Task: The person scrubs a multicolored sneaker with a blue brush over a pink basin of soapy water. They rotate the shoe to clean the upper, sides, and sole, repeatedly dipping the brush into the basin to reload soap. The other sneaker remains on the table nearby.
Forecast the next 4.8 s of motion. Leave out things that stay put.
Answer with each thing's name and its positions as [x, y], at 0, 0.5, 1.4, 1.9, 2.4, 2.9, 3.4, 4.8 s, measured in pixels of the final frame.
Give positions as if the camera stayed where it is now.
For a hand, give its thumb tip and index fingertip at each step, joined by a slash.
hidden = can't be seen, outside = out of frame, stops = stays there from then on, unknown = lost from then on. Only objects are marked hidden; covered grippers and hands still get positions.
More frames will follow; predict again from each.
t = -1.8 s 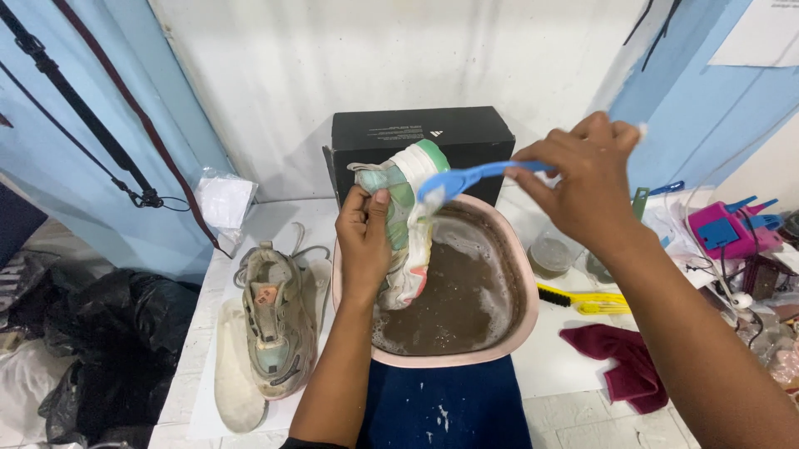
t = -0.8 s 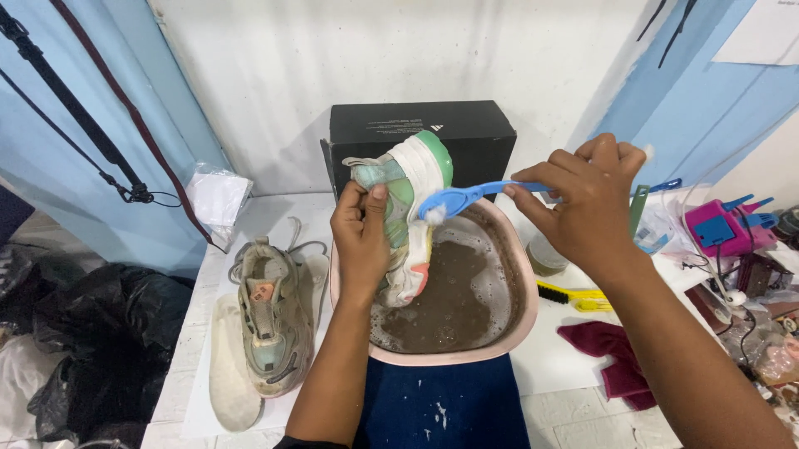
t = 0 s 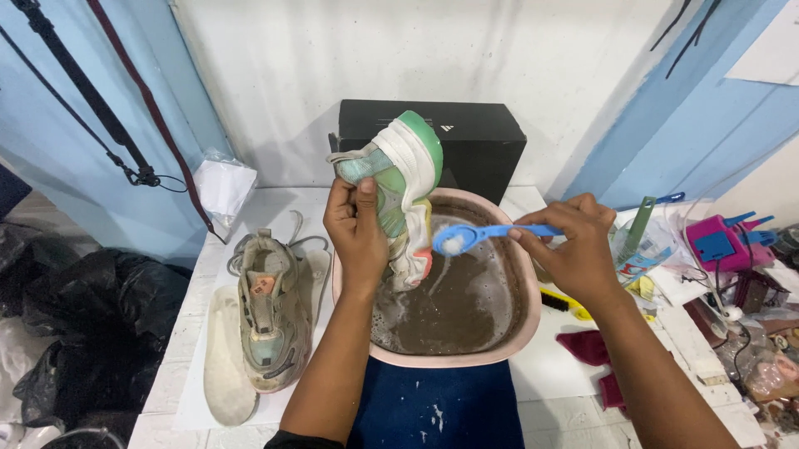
wet green and white sneaker with multicolored sole: [399, 195] [404, 197] [386, 193] [396, 197] [395, 199] [402, 202] [373, 197] [372, 194]
blue scrub brush: [499, 231] [482, 240] [489, 275] [481, 224] [479, 227] [479, 212] [464, 239] [477, 271]
left hand: [365, 180]/[374, 190] [374, 182]/[382, 196] [348, 179]/[357, 189] [360, 179]/[369, 192] [364, 176]/[373, 192] [368, 181]/[379, 195] [333, 172]/[347, 182] [322, 169]/[337, 173]
right hand: [510, 237]/[514, 229] [494, 238]/[501, 236] [497, 274]/[506, 269] [494, 225]/[500, 219] [496, 220]/[504, 217] [486, 205]/[506, 200] [473, 239]/[492, 239] [487, 265]/[499, 266]

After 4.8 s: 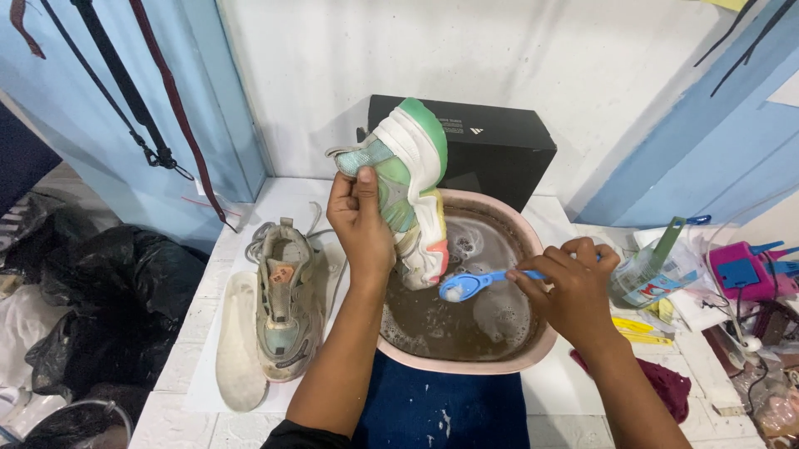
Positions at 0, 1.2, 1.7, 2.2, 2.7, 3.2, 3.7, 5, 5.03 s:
wet green and white sneaker with multicolored sole: [407, 190] [419, 210] [419, 215] [425, 217] [425, 223] [424, 214] [410, 211] [400, 214] [397, 214]
blue scrub brush: [499, 277] [539, 161] [504, 293] [565, 153] [544, 141] [517, 218] [480, 290] [490, 289] [489, 286]
left hand: [360, 160]/[374, 165] [364, 159]/[372, 155] [363, 163]/[378, 173] [379, 168]/[396, 167] [373, 170]/[393, 166] [374, 154]/[393, 162] [348, 157]/[372, 159] [329, 158]/[368, 145] [328, 161]/[366, 146]
right hand: [511, 272]/[523, 274] [554, 154]/[565, 161] [513, 286]/[520, 281] [586, 149]/[595, 145] [558, 138]/[568, 136] [529, 218]/[535, 216] [489, 287]/[499, 281] [498, 289]/[510, 285] [496, 287]/[508, 285]

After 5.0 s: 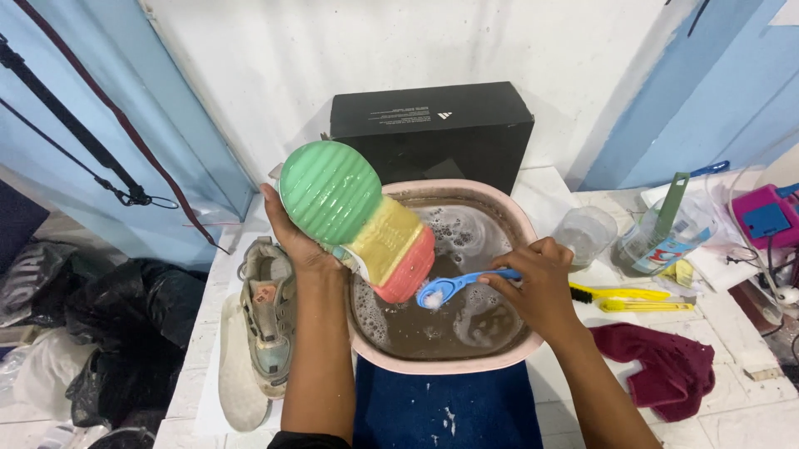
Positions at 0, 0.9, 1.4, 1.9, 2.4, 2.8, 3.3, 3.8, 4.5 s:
wet green and white sneaker with multicolored sole: [356, 222] [343, 213] [332, 241] [329, 255] [364, 238] [375, 238] [445, 208] [389, 231] [401, 263]
blue scrub brush: [474, 277] [468, 283] [470, 277] [514, 235] [491, 205] [517, 277] [517, 298] [497, 298] [464, 265]
left hand: [267, 182]/[313, 157] [272, 262]/[297, 242] [248, 299]/[273, 278] [274, 229]/[305, 207] [286, 211]/[318, 188] [286, 211]/[315, 188] [447, 157]/[445, 162] [407, 124]/[372, 132] [397, 250]/[385, 244]
right hand: [482, 277]/[495, 273] [479, 275]/[490, 274] [478, 274]/[493, 268] [528, 236]/[542, 232] [505, 202]/[526, 202] [530, 282]/[545, 282] [537, 302]/[546, 300] [509, 300]/[519, 289] [483, 254]/[493, 254]

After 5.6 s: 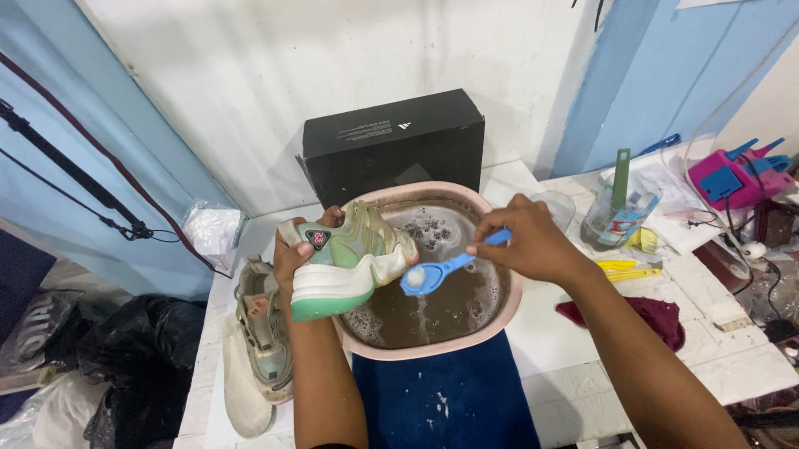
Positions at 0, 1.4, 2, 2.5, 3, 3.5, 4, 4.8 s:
wet green and white sneaker with multicolored sole: [351, 259] [337, 257] [336, 260] [322, 264] [324, 260] [325, 258] [323, 258] [312, 276]
blue scrub brush: [459, 259] [416, 245] [453, 229] [470, 258] [439, 245] [423, 249] [411, 253] [427, 256]
left hand: [324, 239]/[315, 211] [306, 238]/[308, 228] [287, 239]/[291, 225] [265, 246]/[272, 226] [279, 239]/[285, 224] [282, 236]/[289, 226] [282, 242]/[290, 227] [268, 265]/[275, 261]
right hand: [476, 249]/[481, 247] [434, 234]/[442, 229] [465, 221]/[473, 219] [484, 248]/[490, 246] [455, 233]/[460, 227] [432, 241]/[444, 238] [421, 242]/[434, 241] [443, 248]/[450, 242]

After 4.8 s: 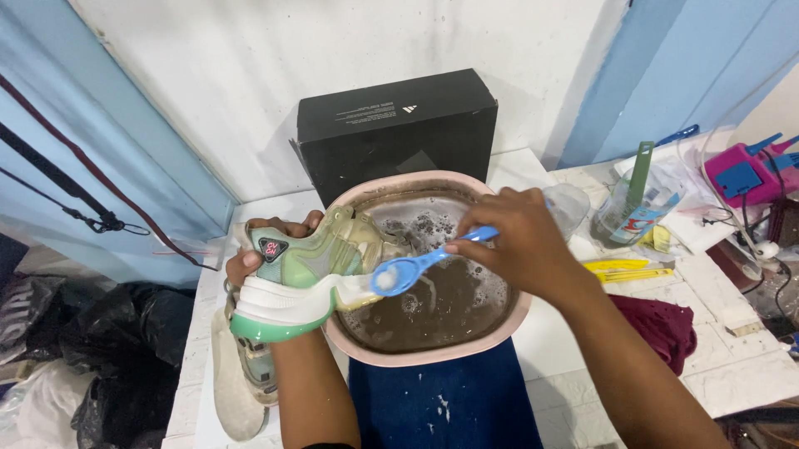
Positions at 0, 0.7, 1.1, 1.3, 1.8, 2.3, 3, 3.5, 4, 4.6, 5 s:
wet green and white sneaker with multicolored sole: [307, 277] [311, 275] [309, 276] [305, 277] [311, 271] [319, 266] [335, 267] [316, 253] [314, 246] [308, 237] [305, 227]
blue scrub brush: [434, 256] [454, 249] [479, 243] [478, 237] [462, 245] [437, 256] [449, 237] [493, 226] [494, 266] [477, 280] [479, 228]
left hand: [257, 265]/[265, 260] [233, 257]/[246, 255] [228, 261]/[239, 256] [221, 263]/[232, 259] [229, 258]/[244, 257] [263, 253]/[265, 232] [311, 247]/[305, 232] [261, 207]/[274, 208] [216, 213]/[247, 227] [211, 219]/[242, 216] [204, 215]/[237, 196]
right hand: [452, 248]/[461, 242] [461, 243]/[468, 240] [489, 242]/[501, 236] [492, 236]/[503, 232] [471, 238]/[478, 238] [443, 251]/[454, 251] [453, 231]/[464, 235] [500, 217]/[516, 222] [503, 258]/[515, 251] [485, 282]/[490, 274] [493, 227]/[502, 224]

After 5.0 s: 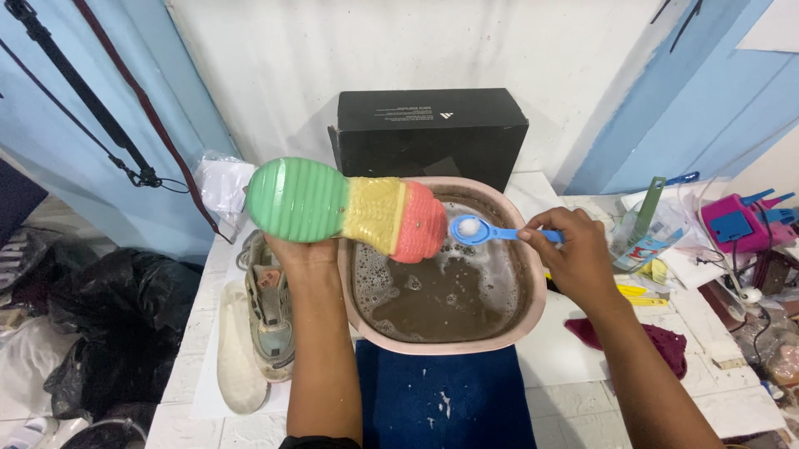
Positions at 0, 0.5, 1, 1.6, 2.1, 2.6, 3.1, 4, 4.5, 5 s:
wet green and white sneaker with multicolored sole: [346, 210] [358, 193] [368, 186] [369, 170] [407, 194] [442, 245] [406, 345] [473, 443] [461, 419] [460, 427]
blue scrub brush: [506, 233] [530, 231] [520, 246] [534, 243] [533, 274] [596, 264] [527, 293] [577, 368] [572, 331] [571, 333]
left hand: [256, 183]/[286, 170] [274, 187]/[285, 166] [311, 185]/[304, 166] [373, 183]/[302, 146] [399, 206]/[355, 160] [439, 259]/[405, 218] [405, 371]/[367, 300] [513, 420]/[506, 376] [499, 391]/[489, 346] [499, 392]/[481, 381]
right hand: [519, 233]/[528, 232] [542, 227]/[543, 232] [536, 246]/[545, 247] [555, 259]/[549, 246] [552, 292]/[548, 280] [604, 288]/[603, 282] [554, 312]/[545, 304] [593, 403]/[587, 393] [578, 337]/[575, 324] [579, 353]/[579, 340]

